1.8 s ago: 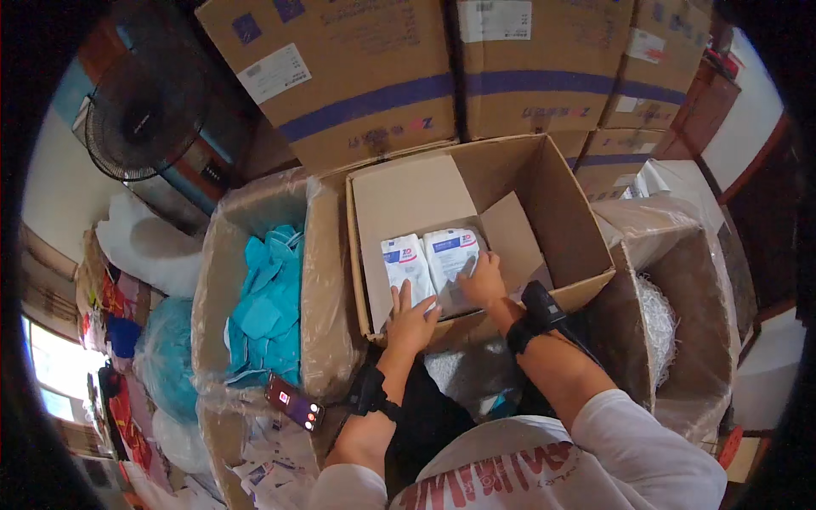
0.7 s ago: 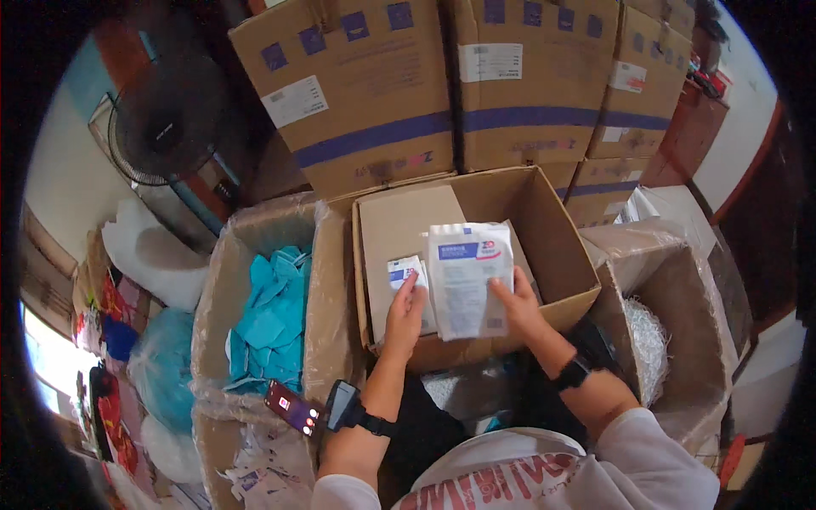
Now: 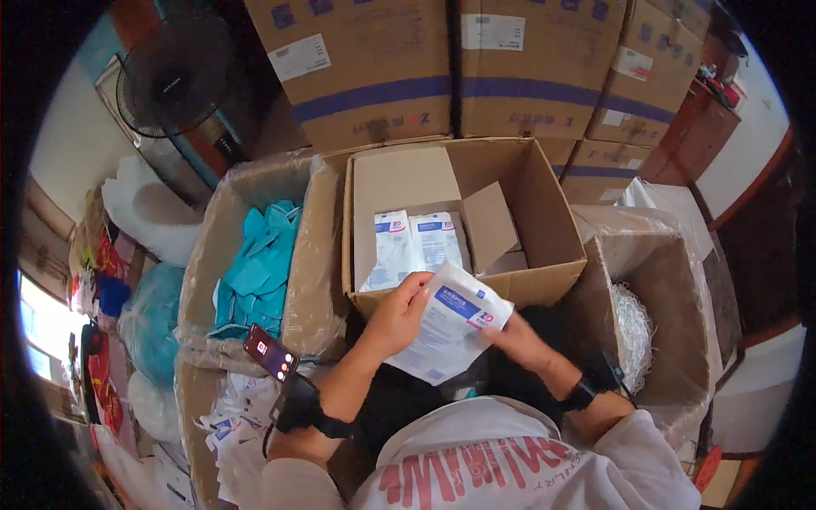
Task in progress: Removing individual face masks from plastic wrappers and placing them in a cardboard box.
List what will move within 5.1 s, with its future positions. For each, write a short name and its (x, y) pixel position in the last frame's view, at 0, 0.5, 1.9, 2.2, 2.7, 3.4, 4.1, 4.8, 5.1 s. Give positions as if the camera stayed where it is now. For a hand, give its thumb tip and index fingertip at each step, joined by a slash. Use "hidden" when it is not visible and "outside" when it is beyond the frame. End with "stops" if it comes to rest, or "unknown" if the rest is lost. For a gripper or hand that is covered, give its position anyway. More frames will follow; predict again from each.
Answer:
white plastic mask wrappers: (449, 325) (432, 370) (417, 343) (441, 344) (397, 357) (399, 369) (396, 372) (274, 406) (250, 442)
pair of teal face masks: hidden hidden (430, 312) (551, 318) (466, 382) (463, 401) (467, 404) (544, 214) (543, 243)
white elastic mask straps: hidden hidden hidden hidden hidden hidden hidden (500, 297) (545, 271)
left hand: (428, 292)/(434, 281) (448, 341)/(442, 338) (371, 291)/(372, 291) (359, 307)/(360, 305) (374, 320)/(371, 316) (381, 328)/(380, 326) (373, 335)/(371, 333) (220, 410)/(210, 403) (226, 450)/(215, 453)
right hand: (481, 330)/(478, 304) (469, 347)/(474, 350) (472, 318)/(471, 302) (543, 265)/(542, 274) (437, 349)/(428, 336) (420, 363)/(430, 357) (419, 360)/(426, 378) (562, 225)/(545, 213) (561, 240)/(542, 231)

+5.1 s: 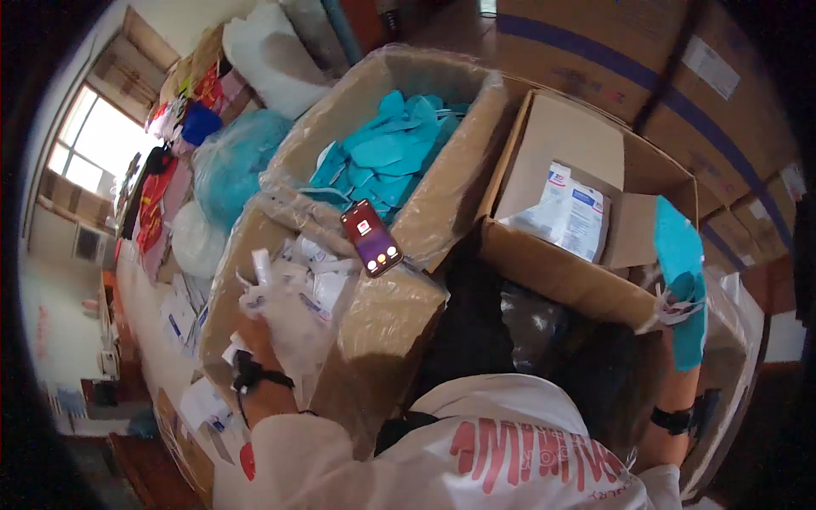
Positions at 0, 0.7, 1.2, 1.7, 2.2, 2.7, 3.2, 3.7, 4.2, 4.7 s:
white plastic mask wrappers: (287, 312) (335, 318) (335, 318) (335, 318) hidden hidden hidden hidden hidden hidden
pair of teal face masks: (682, 280) (633, 302) (611, 306) (604, 307) (594, 281) (592, 290) (581, 300) (586, 314) (571, 322) (586, 300)
left hand: (255, 311)/(242, 308) (588, 297)/(593, 291) (590, 278)/(578, 238) (586, 275)/(588, 276) (567, 273)/(573, 268) (579, 281)/(585, 275) (577, 290)/(578, 286) (580, 298)/(579, 278) (566, 302)/(565, 287) (584, 282)/(585, 266)
right hand: (697, 288)/(686, 269) (669, 305)/(658, 308) (637, 317)/(628, 320) (627, 323)/(622, 325) (645, 311)/(631, 299) (599, 319)/(598, 304) (591, 324)/(588, 315) (609, 325)/(607, 306) (587, 335)/(595, 298) (598, 329)/(598, 302)

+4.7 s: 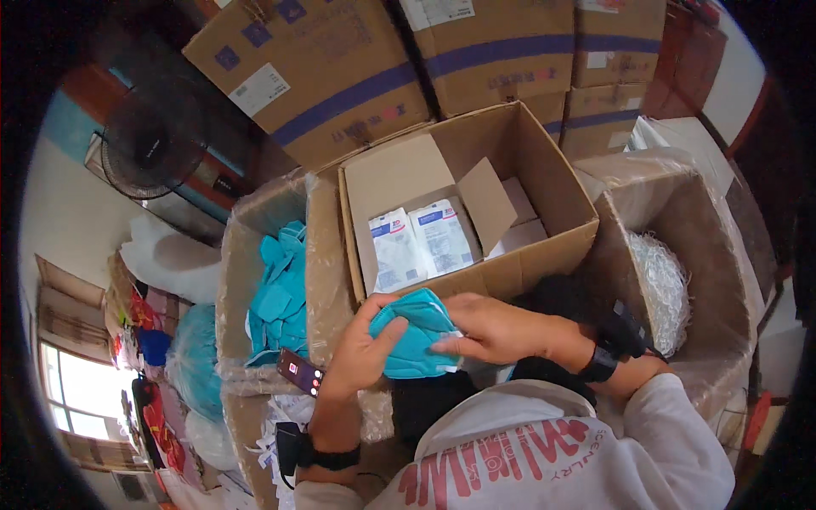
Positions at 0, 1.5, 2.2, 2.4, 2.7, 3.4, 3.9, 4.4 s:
pair of teal face masks: (417, 335) (421, 403) hidden hidden hidden (394, 346) (367, 336) (331, 341)
white elastic mask straps: hidden hidden hidden hidden hidden (408, 345) (413, 369) (387, 347)
thin metal nose strips: hidden hidden (557, 414) (592, 406) hidden hidden hidden hidden
left hand: (404, 324)/(404, 308) (446, 365)/(447, 364) (498, 446)/(489, 444) (497, 446)/(490, 445) (489, 447)/(485, 446) (350, 259)/(360, 290) (328, 267)/(332, 288) (295, 272)/(300, 288)
right hand: (440, 351)/(432, 327) (457, 369)/(465, 366) (584, 409)/(598, 410) (615, 398)/(627, 402) (638, 350)/(643, 350) (432, 317)/(425, 348) (431, 391)/(433, 396) (444, 356)/(429, 379)

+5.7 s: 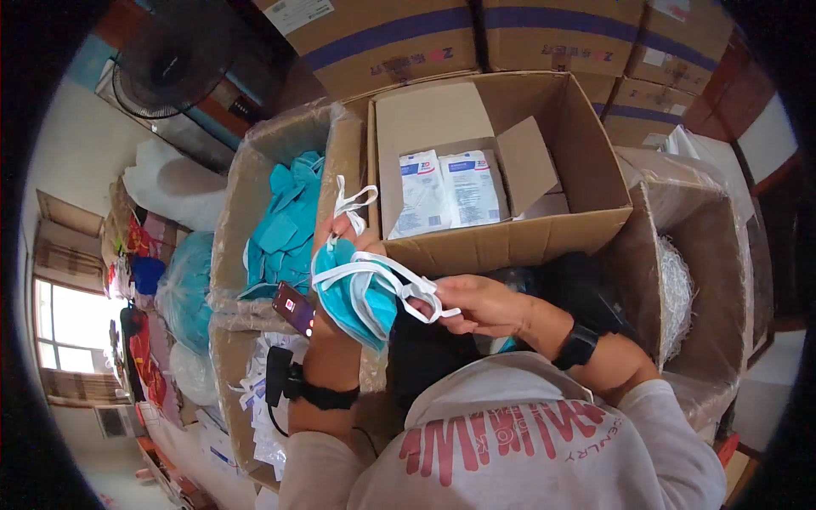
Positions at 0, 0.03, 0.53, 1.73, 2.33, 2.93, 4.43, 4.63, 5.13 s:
pair of teal face masks: (354, 293) (353, 293) (376, 317) hidden (423, 384) (428, 350) (418, 243) (407, 243) (431, 219)
white elastic mask straps: (405, 283) (405, 283) (418, 299) (512, 394) (462, 328) (450, 325) (460, 237) (455, 279) (432, 244)
left hand: (330, 215)/(334, 233) (328, 215)/(332, 232) (361, 256)/(369, 258) (490, 403)/(489, 409) (458, 333)/(462, 328) (442, 284)/(446, 288) (347, 164)/(379, 193) (336, 169)/(371, 195) (383, 148)/(404, 172)
right hand: (436, 289)/(417, 306) (438, 292)/(420, 310) (459, 293)/(467, 298) (560, 395)/(564, 393) (567, 296)/(558, 307) (460, 322)/(452, 262) (466, 183)/(444, 207) (449, 233)/(432, 261) (378, 315)/(398, 307)

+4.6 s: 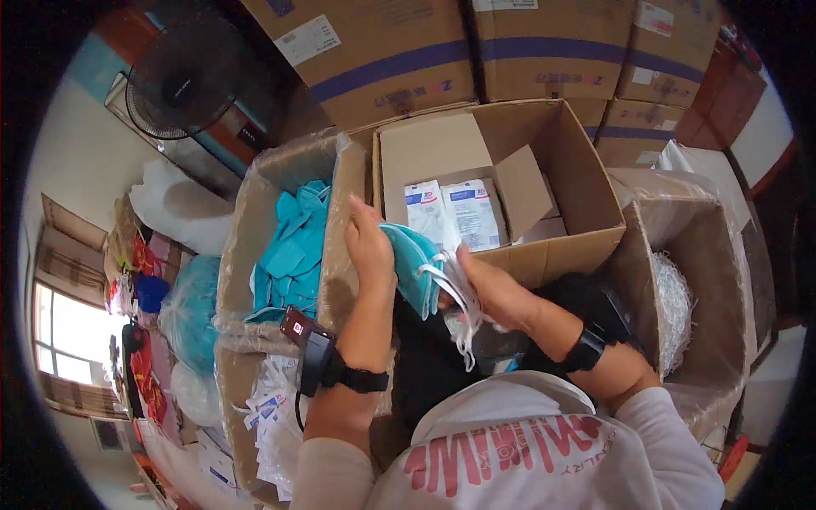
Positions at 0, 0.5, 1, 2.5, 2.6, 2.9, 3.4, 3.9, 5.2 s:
pair of teal face masks: (413, 268) (435, 246) (283, 253) stops
white elastic mask straps: (459, 300) (438, 267) (703, 245) hidden hidden hidden hidden hidden hidden
white plastic mask wrappers: (425, 209) (425, 209) (425, 209) (422, 206) (425, 200) (458, 229) (472, 345) (452, 383) (456, 329)
left hand: (349, 197)/(381, 222) (391, 178)/(410, 200) (227, 244)/(241, 255) (403, 231)/(394, 226) (401, 227)/(393, 223) (422, 213)/(429, 206) (488, 320)/(486, 312) (483, 331)/(483, 339) (375, 283)/(385, 279)
right hand: (453, 257)/(438, 284) (391, 330)/(409, 323) (721, 233)/(719, 225) (441, 221)/(445, 218) (445, 217)/(448, 214) (489, 260)/(488, 241) (500, 327)/(504, 316) (499, 362)/(505, 354) (575, 222)/(564, 205)

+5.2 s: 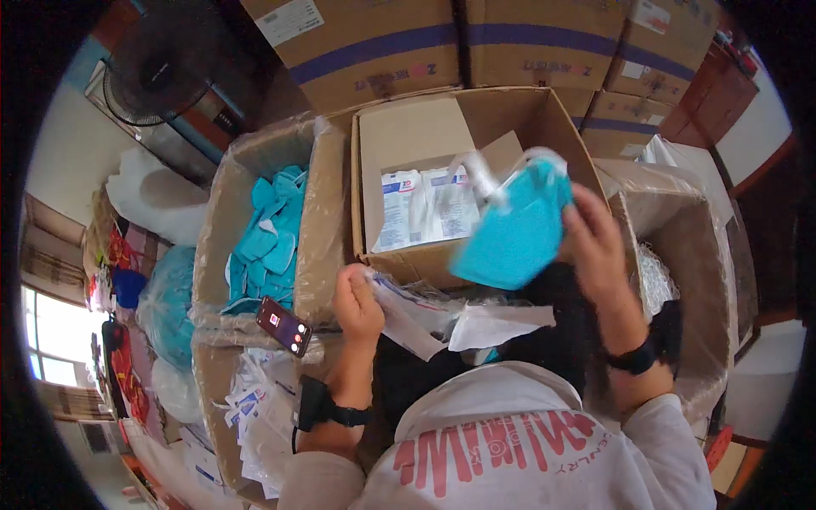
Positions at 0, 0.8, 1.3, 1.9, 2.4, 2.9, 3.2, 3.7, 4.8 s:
white plastic mask wrappers: (440, 321) (402, 351) (228, 397) (264, 438) (264, 414) stops
teal face mask: (516, 229) (471, 368) (579, 273) (558, 303) (539, 303) (516, 359) (532, 293) (482, 253) (453, 288)
teal face mask: hidden (416, 322) (553, 177) (519, 222) (496, 234) (448, 294) (428, 257) (445, 297) (444, 296)
left hand: (354, 272)/(364, 268) (373, 300)/(375, 294) (192, 420)/(189, 420) (319, 435)/(318, 418) (306, 452)/(304, 449) (404, 328)/(422, 314) (421, 261)/(422, 249) (437, 296)/(443, 281) (456, 309)/(437, 281)
right hand: (566, 209)/(555, 192) (434, 336)/(442, 329) (599, 199)/(589, 188) (563, 228)/(552, 220) (536, 237)/(530, 240) (497, 292)/(483, 298) (572, 235)/(547, 246) (536, 228)/(511, 227) (496, 276)/(485, 281)

